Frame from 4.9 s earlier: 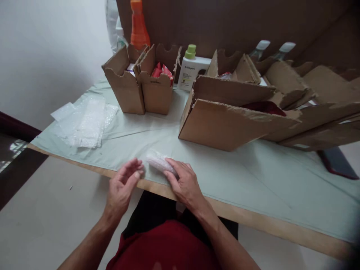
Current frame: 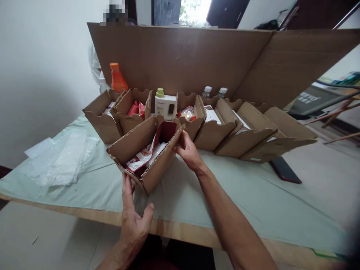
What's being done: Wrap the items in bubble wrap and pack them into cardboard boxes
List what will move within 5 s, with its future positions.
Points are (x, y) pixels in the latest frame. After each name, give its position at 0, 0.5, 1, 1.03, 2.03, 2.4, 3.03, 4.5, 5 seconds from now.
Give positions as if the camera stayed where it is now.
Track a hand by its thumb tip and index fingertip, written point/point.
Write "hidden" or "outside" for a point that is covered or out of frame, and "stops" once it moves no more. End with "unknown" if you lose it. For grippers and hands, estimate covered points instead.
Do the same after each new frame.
cardboard box with maroon and white pouch: (149, 154) (146, 144) (156, 135) (156, 133) (159, 114) stops
cardboard box with red snack packets: (134, 109) (134, 109) (134, 109) (134, 109) (134, 109) (126, 112) (178, 188) (187, 149) (187, 149)
left hand: (149, 200)/(127, 176) (155, 195)/(139, 172) (161, 179)/(154, 156) (162, 176)/(155, 153) (136, 180)/(139, 167) (115, 192)/(116, 182) (137, 204)/(131, 194) (43, 178)/(40, 177) (49, 165)/(46, 170)
right hand: (170, 149)/(172, 130) (169, 139)/(169, 121) (173, 149)/(171, 143) (173, 150)/(171, 144) (156, 136)/(156, 128) (135, 121)/(131, 124) (220, 212)/(217, 184) unknown

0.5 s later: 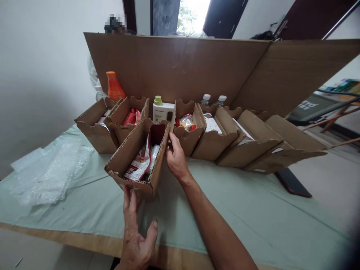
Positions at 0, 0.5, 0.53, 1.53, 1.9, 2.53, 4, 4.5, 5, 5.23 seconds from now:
cardboard box with maroon and white pouch: (141, 159) (152, 147) (152, 145) (156, 124) stops
cardboard box with red snack packets: (128, 118) (128, 118) (128, 118) (128, 118) (118, 124) (176, 214) (186, 163) stops
bubble wrap sheet: (59, 173) (59, 173) (59, 173) (59, 173) (59, 173) (59, 173) (59, 173) (57, 168) (155, 217) (183, 217)
left hand: (151, 217)/(133, 191) (158, 197)/(150, 171) (159, 193)/(151, 168) (130, 198)/(133, 182) (105, 212)/(107, 201) (130, 228)/(124, 214) (23, 197)/(20, 195) (30, 183)/(26, 189) outside outside
right hand: (166, 151)/(166, 131) (171, 160)/(169, 154) (171, 161)/(169, 154) (153, 148)/(152, 139) (131, 132)/(126, 134) (225, 241)/(221, 204) unknown

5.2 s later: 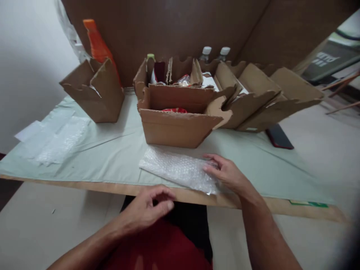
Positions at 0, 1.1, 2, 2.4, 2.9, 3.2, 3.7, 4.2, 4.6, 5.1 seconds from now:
bubble wrap sheet: (180, 170) (180, 170) (177, 169) (178, 178) (134, 162) (134, 162) (135, 159) stops
left hand: (173, 204)/(176, 201) (152, 163)/(156, 155) (149, 162)/(146, 156) (143, 166)/(142, 168) (115, 148)/(117, 136) (129, 197)/(136, 183) (127, 179)/(125, 166) (128, 175)/(127, 164) (126, 184)/(129, 177) (126, 170)/(129, 165)
right hand: (206, 165)/(204, 157) (210, 172)/(209, 162) (209, 170)/(209, 163) (200, 179)/(201, 174) (146, 173)/(141, 166) (144, 172)/(141, 174) (142, 172)/(141, 160) (145, 181)/(136, 173) (140, 174)/(134, 177) (140, 174)/(136, 172)

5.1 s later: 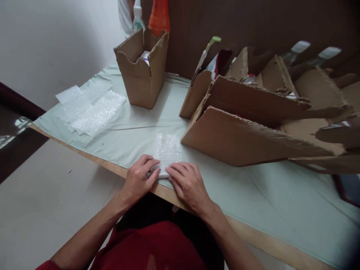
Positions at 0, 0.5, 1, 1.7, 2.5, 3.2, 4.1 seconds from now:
cardboard box with red snack packets: (250, 127) (250, 127) (250, 127) (250, 127) (250, 127) (250, 127) (324, 139)
bubble wrap sheet: (168, 156) (170, 163) (169, 164) (169, 168) (355, 128) (179, 62) (179, 62)
left hand: (156, 168)/(160, 163) (162, 171)/(167, 156) (162, 171)/(167, 161) (175, 180)/(178, 169) (208, 184)/(219, 182) (186, 161)/(191, 145) (234, 166)/(213, 128)
right hand: (171, 177)/(166, 172) (175, 171)/(172, 166) (173, 172)/(166, 170) (179, 178)/(175, 174) outside outside (307, 190)/(301, 186)

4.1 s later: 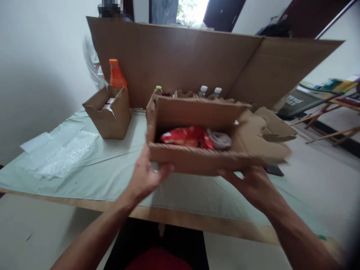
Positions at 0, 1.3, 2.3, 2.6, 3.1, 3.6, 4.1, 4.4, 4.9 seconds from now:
cardboard box with red snack packets: (202, 141) (121, 143) (136, 111) stops
cardboard box with white and purple packs: (110, 113) (110, 113) (110, 113) (110, 113) (110, 113) (100, 136) (145, 173) (178, 144) (185, 138)
left hand: (169, 167)/(157, 146) (129, 188)/(105, 171) (143, 164)/(143, 151) (133, 183)/(137, 172) (126, 177)/(131, 172) (91, 180)/(79, 171) (118, 195)/(115, 183) (150, 161)/(145, 146) (131, 174)/(134, 167)
right hand: (213, 170)/(216, 169) (144, 139)/(143, 121) (150, 150)/(147, 144) (141, 145)/(136, 139) (114, 120)/(111, 107) (117, 144)/(117, 148) (176, 198)/(174, 173) (187, 165)/(191, 164) (192, 176)/(191, 171)

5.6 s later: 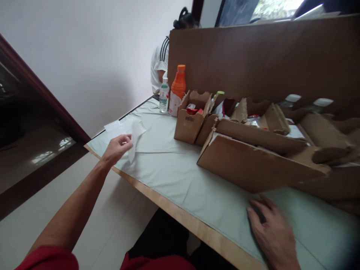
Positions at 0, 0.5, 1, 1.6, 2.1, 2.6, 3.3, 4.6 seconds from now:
bubble wrap sheet: (134, 140) (186, 225) (225, 207) (234, 216) (223, 212) (227, 214) (225, 212) (224, 211)
left hand: (131, 144)/(129, 146) (222, 230)/(204, 221) (199, 178)/(201, 167) (216, 207)/(218, 189) (220, 219)/(222, 194) (208, 183)/(211, 185) (228, 219)/(233, 193) (198, 193)/(206, 177)
right hand: (251, 208)/(248, 203) (232, 238)/(227, 229) (273, 217)/(273, 205) (284, 239)/(289, 217) (236, 226)/(238, 205) (272, 223)/(267, 221) (238, 222)/(236, 197) (269, 237)/(268, 212)

